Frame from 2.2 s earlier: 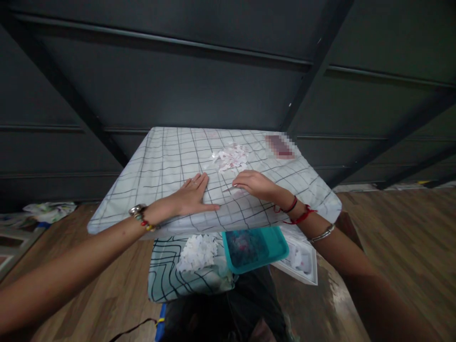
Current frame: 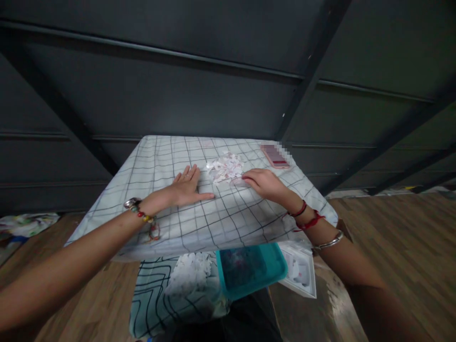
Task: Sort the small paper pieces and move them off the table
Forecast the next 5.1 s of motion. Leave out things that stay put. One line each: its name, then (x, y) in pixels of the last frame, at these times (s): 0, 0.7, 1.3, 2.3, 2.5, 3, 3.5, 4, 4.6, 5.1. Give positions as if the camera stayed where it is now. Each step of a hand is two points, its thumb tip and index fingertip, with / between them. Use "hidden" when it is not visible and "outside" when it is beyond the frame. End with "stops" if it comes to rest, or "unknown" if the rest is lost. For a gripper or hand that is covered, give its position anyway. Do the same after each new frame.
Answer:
pile of white and pink paper pieces: (226, 169) (221, 163) (222, 165) (222, 164) (221, 163) stops
right hand: (246, 180)/(242, 181) (230, 174)/(231, 178) (241, 173)/(241, 177) (245, 175)/(244, 178) (240, 172)/(240, 175) (236, 179)/(235, 183) (234, 181)/(232, 184) (233, 182)/(230, 184) (230, 187)/(226, 190) (231, 189)/(227, 191)

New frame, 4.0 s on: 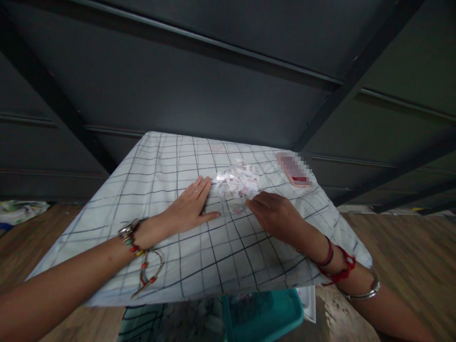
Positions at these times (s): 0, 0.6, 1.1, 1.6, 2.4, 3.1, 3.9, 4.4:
left hand: (219, 215)/(213, 181) (219, 215)/(212, 182) (219, 215)/(218, 189) (220, 217)/(227, 211) (220, 231)/(229, 227) (203, 202)/(209, 200) (207, 205)/(215, 203) (206, 205)/(215, 204)
right hand: (253, 209)/(248, 210) (250, 217)/(243, 218) (250, 218)/(244, 218) (266, 220)/(260, 223) (264, 203)/(259, 205) (240, 205)/(239, 209) (247, 208)/(245, 213) (248, 206)/(247, 212)

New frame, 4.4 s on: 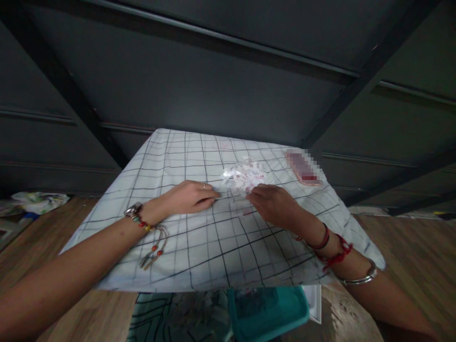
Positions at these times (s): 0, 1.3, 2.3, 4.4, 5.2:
left hand: (214, 200)/(222, 199) (214, 201)/(221, 200) (214, 206)/(218, 203) (215, 210)/(216, 209) (212, 205)/(212, 206)
right hand: (256, 202)/(254, 209) (260, 195)/(257, 199) (251, 203)/(249, 206) (269, 199)/(263, 199) (244, 197)/(240, 200)

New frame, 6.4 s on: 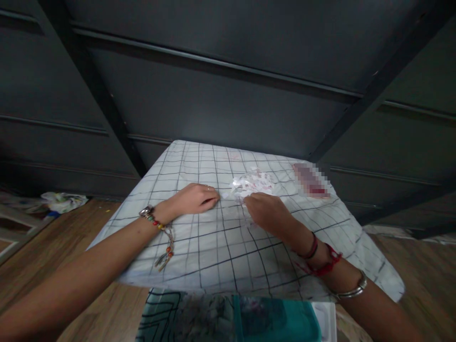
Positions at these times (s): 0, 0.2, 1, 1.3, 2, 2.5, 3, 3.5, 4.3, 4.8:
clear pinkish scraps: (251, 222) (251, 222) (251, 222) (251, 222) (251, 222) (251, 222) (251, 222) (249, 221) (256, 229) (274, 250)
left hand: (217, 200)/(217, 204) (217, 201)/(217, 205) (217, 202)/(217, 206) (217, 202)/(217, 206) (216, 201)/(214, 207) (216, 200)/(216, 204) (215, 197)/(216, 201) (215, 197)/(217, 201) (215, 202)/(216, 200) (242, 270)/(245, 223)
right hand: (251, 203)/(248, 207) (255, 206)/(253, 210) (250, 197)/(248, 200) (250, 202)/(248, 207) (248, 205)/(246, 209) (245, 201)/(244, 204) (241, 201)/(240, 204) (245, 209)/(244, 212) (253, 220)/(250, 222) (271, 241)/(266, 240)

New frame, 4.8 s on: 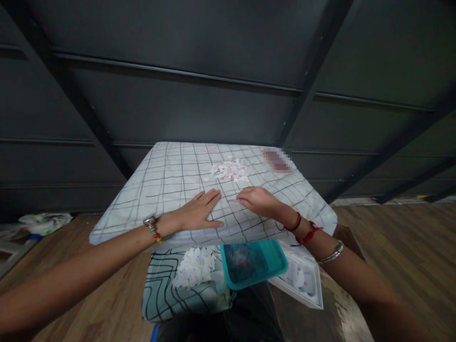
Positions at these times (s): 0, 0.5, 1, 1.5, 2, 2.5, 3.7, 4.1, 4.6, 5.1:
clear pinkish scraps: (241, 204) (241, 220) (252, 233) hidden hidden hidden hidden hidden hidden hidden
left hand: (221, 223)/(222, 193) (220, 227)/(221, 194) (221, 230)/(224, 195) (226, 221)/(228, 191) (210, 179)/(208, 159) (207, 183)/(207, 163) (227, 194)/(232, 172) (228, 198)/(232, 171) (226, 205)/(227, 171) unknown
right hand: (240, 200)/(238, 202) (240, 214)/(237, 215) (258, 229)/(253, 231) (261, 205)/(256, 207) (237, 164)/(235, 168) (228, 167)/(229, 171) (253, 176)/(253, 181) (249, 174)/(247, 177) (249, 181)/(248, 184) (254, 187)/(253, 191)

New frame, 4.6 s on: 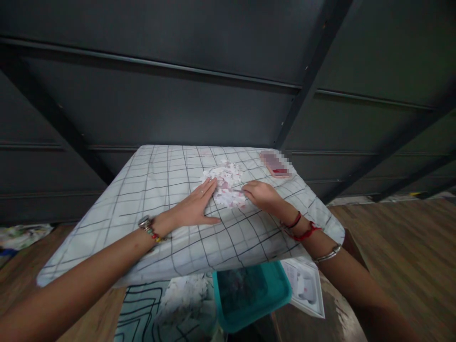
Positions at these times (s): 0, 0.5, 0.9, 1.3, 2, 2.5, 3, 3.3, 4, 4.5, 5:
translucent pink scrap: hidden (241, 206) (247, 210) (242, 219) (242, 227) (242, 227) (242, 227) (242, 227) (241, 229) (237, 239) (233, 244)
right hand: (245, 192)/(244, 195) (251, 200)/(249, 203) (261, 216)/(259, 218) (247, 212)/(246, 214) (260, 224)/(260, 229) (261, 225)/(260, 230) (261, 223)/(259, 227) (256, 225)/(256, 229) (260, 226)/(259, 230) (250, 237)/(250, 239) (247, 243)/(246, 244)

